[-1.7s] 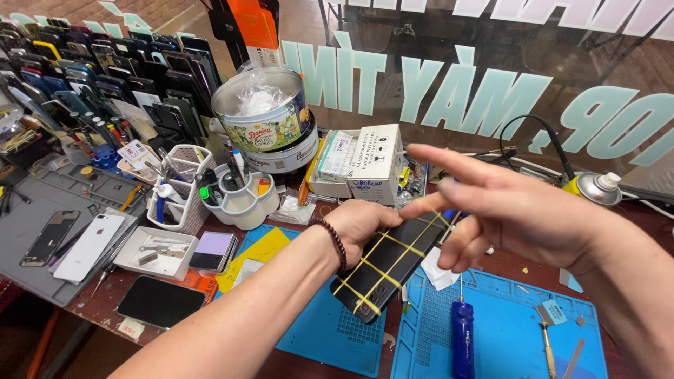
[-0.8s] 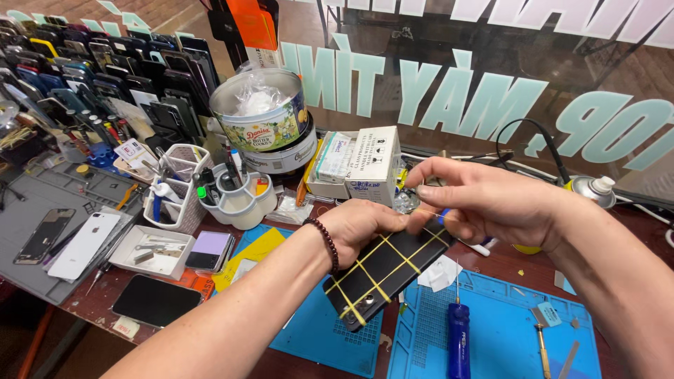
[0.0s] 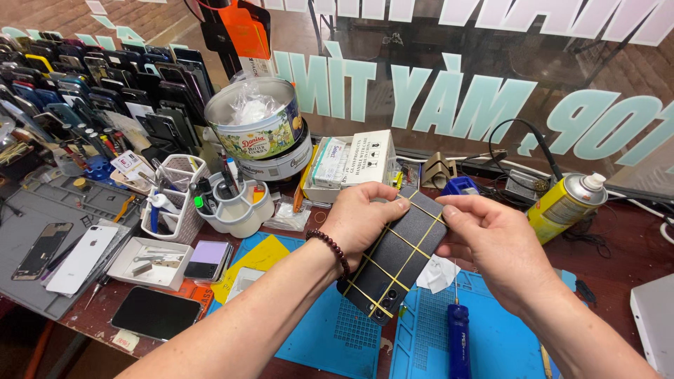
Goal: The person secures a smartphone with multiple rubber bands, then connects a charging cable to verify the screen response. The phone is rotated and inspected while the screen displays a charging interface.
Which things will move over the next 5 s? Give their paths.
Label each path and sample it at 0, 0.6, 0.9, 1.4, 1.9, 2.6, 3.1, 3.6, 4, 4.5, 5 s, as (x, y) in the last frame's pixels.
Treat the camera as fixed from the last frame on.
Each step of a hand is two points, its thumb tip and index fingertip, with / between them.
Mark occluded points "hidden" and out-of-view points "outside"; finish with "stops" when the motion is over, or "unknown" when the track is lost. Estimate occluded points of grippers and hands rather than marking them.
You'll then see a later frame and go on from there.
dark smartphone wrapped in yellow rubber bands: (394, 256) (400, 247) (393, 250) (394, 240) (401, 229) (322, 198) (340, 206) (370, 208) (369, 207) (355, 215) (310, 207)
left hand: (409, 204)/(404, 200) (403, 205)/(408, 202) (396, 198)/(405, 198) (384, 186)/(400, 187) (385, 188)/(396, 184) (280, 149)/(350, 169) (295, 153)/(367, 184) (323, 146)/(398, 184) (320, 150)/(400, 181) (335, 166)/(357, 172) (297, 184)/(309, 184)
right hand: (449, 208)/(434, 206) (444, 217)/(434, 222) (433, 215)/(432, 212) (428, 212)/(422, 193) (430, 203)/(429, 191) (378, 230)/(367, 202) (407, 232)/(403, 220) (429, 234)/(419, 224) (430, 237)/(423, 223) (363, 253)/(366, 210) (386, 214)/(386, 213)

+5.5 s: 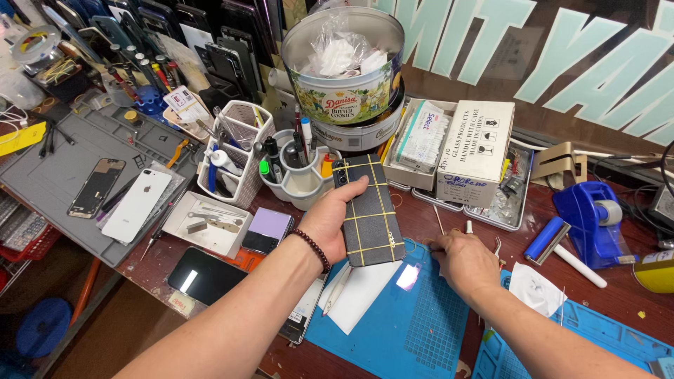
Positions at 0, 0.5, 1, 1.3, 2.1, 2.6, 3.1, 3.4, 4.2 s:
dark smartphone wrapped in yellow rubber bands: (368, 211) (371, 213) (392, 221) (450, 235) (408, 209) (389, 208) (411, 213) (474, 242) (476, 177)
yellow rubber band: hidden (411, 238) (436, 177) (486, 160) (447, 233) (440, 236) (472, 201) (513, 158) (469, 198)
left hand: (364, 178)/(377, 186) (361, 181)/(382, 189) (393, 165)/(425, 198) (456, 173)/(498, 196) (403, 142)/(433, 169) (368, 146)/(416, 173) (415, 171)/(452, 183) (507, 202)/(525, 211) (432, 85)/(457, 112)
right hand: (433, 255)/(428, 245) (412, 240)/(412, 238) (444, 167)/(442, 174) (497, 151)/(489, 157) (473, 229)/(474, 231) (456, 245)/(452, 246) (479, 196)/(476, 202) (536, 162)/(528, 161) (498, 283)/(505, 272)

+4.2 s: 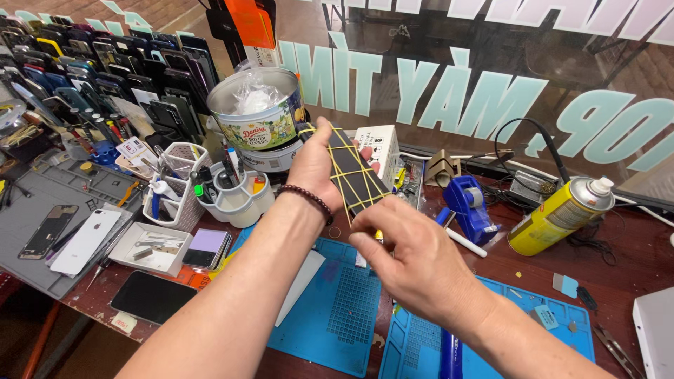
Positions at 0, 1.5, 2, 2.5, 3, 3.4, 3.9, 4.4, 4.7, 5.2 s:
dark smartphone wrapped in yellow rubber bands: (351, 174) (321, 223) (374, 232) (410, 215) (433, 184) (460, 229) (472, 238) (457, 201) (472, 212) (476, 228)
yellow rubber band: hidden (370, 233) (388, 171) (431, 190) hidden hidden hidden hidden hidden hidden
left hand: (320, 115)/(345, 133) (312, 190)/(323, 192) (382, 199)/(376, 164) (414, 175)/(423, 167) (423, 143)/(437, 142) (466, 173)/(486, 169) (488, 203)/(490, 190) (442, 160)/(458, 158) (452, 236)/(455, 226) (451, 261)/(453, 263)
right hand: (357, 240)/(363, 232) (373, 227)/(379, 227) (401, 167)/(396, 176) (445, 214)/(452, 212) (467, 240)/(437, 229) (500, 156)/(476, 151) (527, 143)/(513, 166) (474, 209)/(457, 211) (496, 217)/(463, 218) (493, 245)/(467, 233)

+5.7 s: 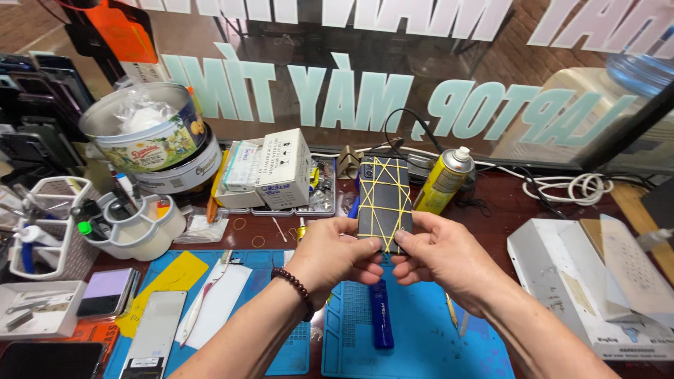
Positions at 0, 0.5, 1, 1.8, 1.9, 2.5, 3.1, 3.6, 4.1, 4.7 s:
dark smartphone wrapped in yellow rubber bands: (384, 204) (403, 206) (417, 211) (434, 202) (430, 203) (415, 206) (414, 204) (418, 202) stops
left hand: (377, 242)/(377, 236) (382, 235)/(374, 213) (405, 177)/(398, 178) (390, 166)/(420, 161) (382, 162)/(418, 159) (368, 154)/(406, 155) (363, 151)/(403, 157) (370, 148)/(403, 151) (395, 148)/(413, 148) (418, 153)/(418, 149)
right hand: (397, 230)/(389, 226) (427, 253)/(411, 217) (442, 244)/(434, 229) (465, 209)/(461, 175) (462, 211)/(456, 176) (441, 216)/(433, 180) (441, 216)/(431, 182) (442, 213)/(435, 177) (436, 218)/(423, 199) (431, 219)/(421, 197)

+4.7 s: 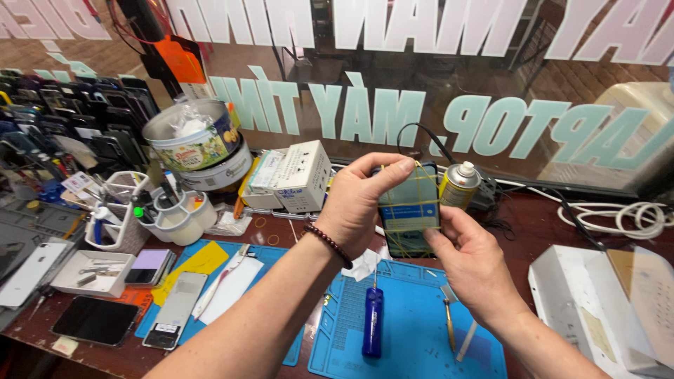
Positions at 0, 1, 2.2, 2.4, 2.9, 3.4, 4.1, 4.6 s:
dark smartphone wrapped in yellow rubber bands: (410, 210) (407, 209) (421, 229) (421, 229) (407, 222) (395, 229) (393, 221) (396, 216)
left hand: (406, 164)/(412, 161) (393, 214)/(397, 222) (415, 225)/(408, 225) (413, 230)/(405, 223) (394, 209)/(410, 216) (384, 219)/(393, 222) (386, 212)/(397, 212) (390, 218)/(401, 222)
right hand: (427, 232)/(422, 211) (430, 207)/(410, 210) (432, 219)/(435, 225) (436, 218)/(439, 224) (425, 212)/(416, 204) (408, 234)/(416, 216) (415, 223)/(420, 206) (428, 228)/(423, 220)

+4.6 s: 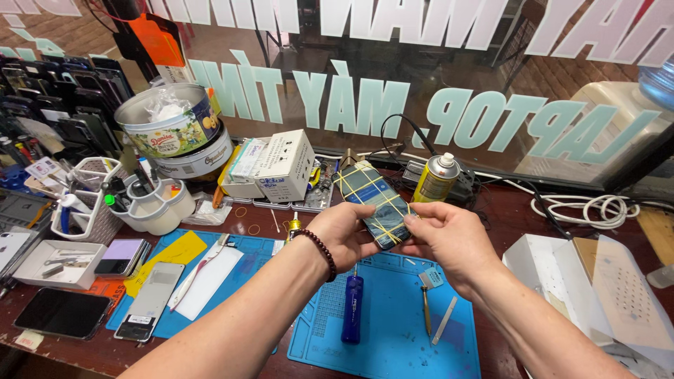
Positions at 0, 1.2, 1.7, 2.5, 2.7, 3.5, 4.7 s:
dark smartphone wrapped in yellow rubber bands: (377, 205) (382, 216) (385, 224) (375, 210) (375, 211) (376, 211) (411, 228)
left hand: (371, 207)/(382, 212) (356, 185)/(370, 179) (361, 191)/(375, 182) (350, 180)/(363, 173) (349, 179)/(365, 173) (350, 180)/(365, 171) (421, 189)/(387, 167)
right hand: (407, 217)/(403, 209) (396, 238)/(404, 192) (397, 245)/(403, 198) (391, 234)/(393, 187) (389, 231)/(393, 184) (390, 234)/(392, 185) (430, 221)/(403, 225)

